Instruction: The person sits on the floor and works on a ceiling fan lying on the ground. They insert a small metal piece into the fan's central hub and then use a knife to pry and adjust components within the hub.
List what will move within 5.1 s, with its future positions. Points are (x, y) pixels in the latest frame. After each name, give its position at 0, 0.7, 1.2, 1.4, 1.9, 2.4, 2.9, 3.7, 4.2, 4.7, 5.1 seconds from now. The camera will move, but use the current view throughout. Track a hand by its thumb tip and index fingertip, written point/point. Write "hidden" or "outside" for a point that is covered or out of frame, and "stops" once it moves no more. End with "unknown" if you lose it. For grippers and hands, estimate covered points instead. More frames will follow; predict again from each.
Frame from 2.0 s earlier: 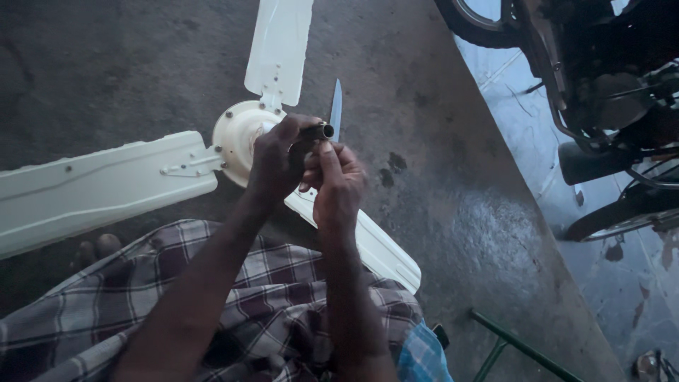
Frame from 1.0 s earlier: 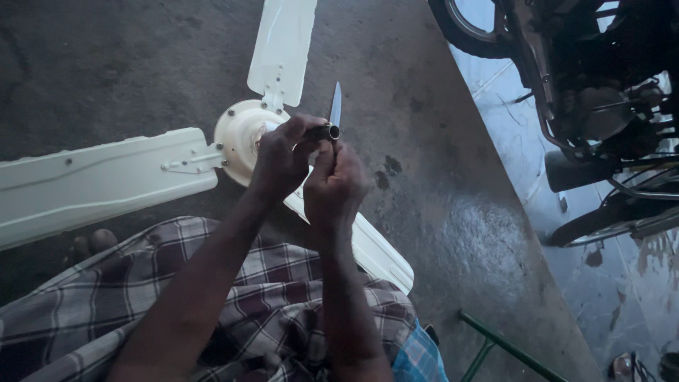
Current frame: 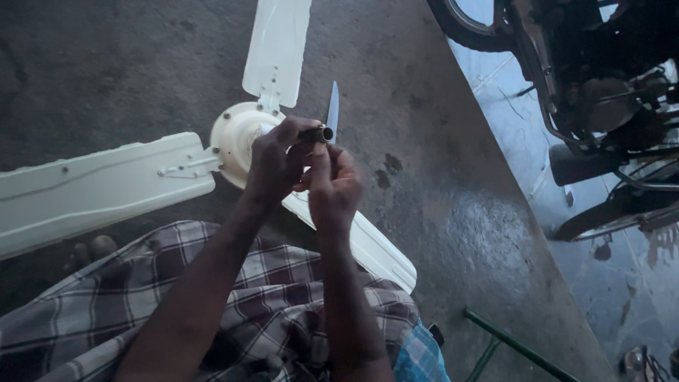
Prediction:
right hand: (321, 147)/(312, 149) (320, 147)/(318, 149) (322, 145)/(313, 146) (329, 159)/(318, 152) (351, 173)/(350, 169) (329, 151)/(312, 154) (329, 152)/(318, 151) (315, 149)/(316, 148) (310, 151)/(316, 151) (308, 155)/(317, 148) (305, 162)/(317, 150)

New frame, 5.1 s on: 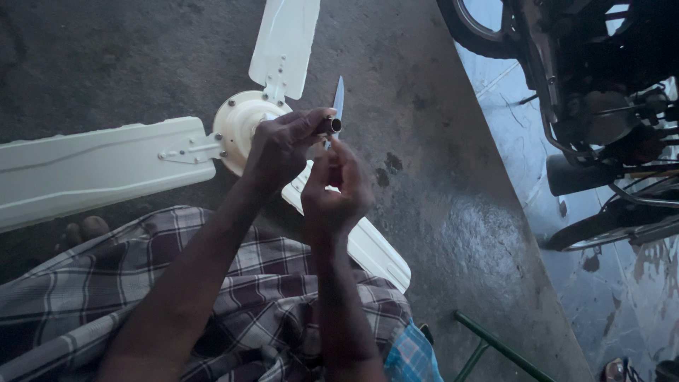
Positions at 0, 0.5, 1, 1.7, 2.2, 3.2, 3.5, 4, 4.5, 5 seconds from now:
left hand: (324, 131)/(332, 107) (325, 135)/(332, 109) (324, 131)/(332, 108) (321, 132)/(329, 107) (322, 135)/(328, 111) (330, 133)/(309, 108) (336, 137)/(310, 110) (328, 132)/(317, 127) (325, 123)/(321, 115) (320, 123)/(315, 117)
right hand: (321, 150)/(334, 139) (312, 164)/(337, 138) (308, 171)/(334, 138) (305, 172)/(333, 138) (307, 174)/(335, 142) (314, 184)/(335, 145) (311, 183)/(334, 144) (314, 183)/(337, 145) (310, 137)/(335, 94) (296, 126)/(299, 105)

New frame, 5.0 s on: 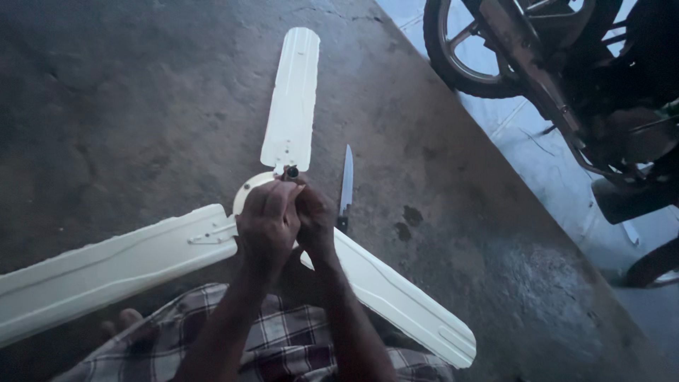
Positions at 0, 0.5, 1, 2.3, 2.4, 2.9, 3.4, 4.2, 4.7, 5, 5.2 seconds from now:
left hand: (297, 189)/(290, 185) (293, 186)/(287, 179) (299, 183)/(285, 186) (303, 193)/(294, 188) (303, 200)/(297, 192) (305, 191)/(295, 190) (313, 202)/(294, 200) (310, 206)/(312, 200) (319, 202)/(306, 199) (310, 208)/(315, 197) (310, 207)/(311, 199)
right hand: (284, 196)/(284, 179) (292, 215)/(292, 184) (283, 216)/(283, 184) (298, 196)/(292, 176) (299, 196)/(292, 176) (298, 194)/(287, 182) (308, 194)/(289, 187) (301, 198)/(295, 182) (307, 195)/(297, 183) (301, 199)/(296, 184) (300, 200)/(298, 185)

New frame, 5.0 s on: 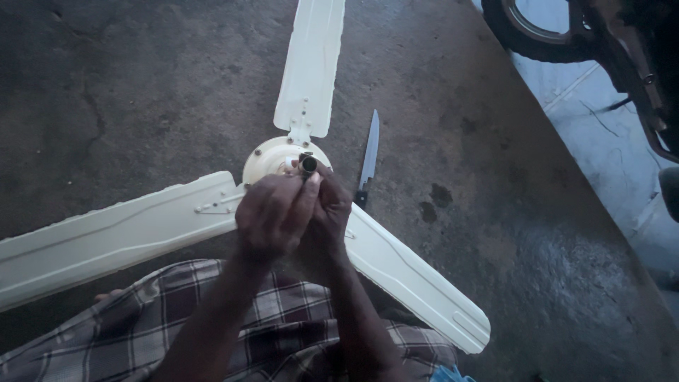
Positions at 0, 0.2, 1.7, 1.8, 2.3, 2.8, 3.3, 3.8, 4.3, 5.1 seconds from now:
left hand: (310, 190)/(314, 178) (309, 189)/(309, 180) (314, 179)/(299, 183) (317, 180)/(299, 186) (318, 184)/(299, 187) (314, 180)/(300, 180) (314, 179)/(301, 186) (314, 181)/(303, 184) (317, 178)/(301, 181) (326, 187)/(305, 183)

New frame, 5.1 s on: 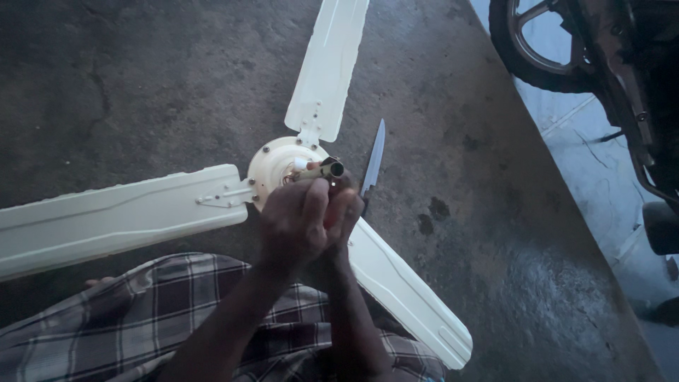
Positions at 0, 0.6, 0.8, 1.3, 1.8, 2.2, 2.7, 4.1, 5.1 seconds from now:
left hand: (345, 195)/(324, 189) (335, 187)/(321, 190) (336, 190)/(321, 188) (335, 186)/(317, 196) (329, 188)/(319, 184) (334, 192)/(321, 188) (274, 173)/(284, 178) (331, 205)/(326, 201) (362, 227)/(369, 220)
right hand: (332, 181)/(317, 170) (333, 186)/(318, 171) (330, 183)/(315, 171) (331, 182)/(314, 171) (328, 188)/(316, 168) (321, 182)/(318, 169) (312, 180)/(316, 165) (344, 193)/(335, 188) (385, 213)/(384, 208)

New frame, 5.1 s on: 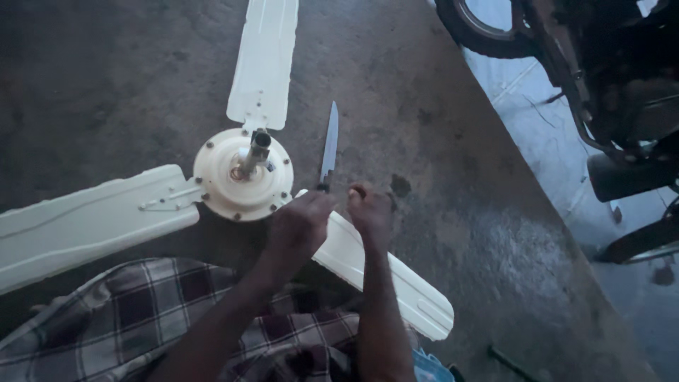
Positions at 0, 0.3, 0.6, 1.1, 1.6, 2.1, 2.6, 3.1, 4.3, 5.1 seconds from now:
small dark metal bracket: hidden hidden hidden (284, 168) (278, 168) (279, 169) (292, 191) (367, 177) hidden hidden
metal bolt: hidden hidden hidden hidden hidden hidden (273, 137) (273, 137) (279, 127) (271, 169)
left hand: (324, 210)/(330, 202) (307, 204)/(290, 214) (288, 178)/(233, 154) (295, 171)/(254, 141) (291, 169)/(268, 159) (289, 169)/(266, 164) (303, 192)/(282, 186) (238, 164)/(228, 159) (270, 126)/(288, 124) (260, 174)/(264, 152)
right hand: (352, 193)/(352, 189) (355, 194)/(354, 190) (357, 185)/(360, 179) (287, 199)/(302, 165) (287, 197)/(297, 168) (288, 195)/(294, 166) (302, 209)/(299, 194) (373, 186)/(378, 183) (352, 180)/(362, 164) (346, 186)/(342, 175)

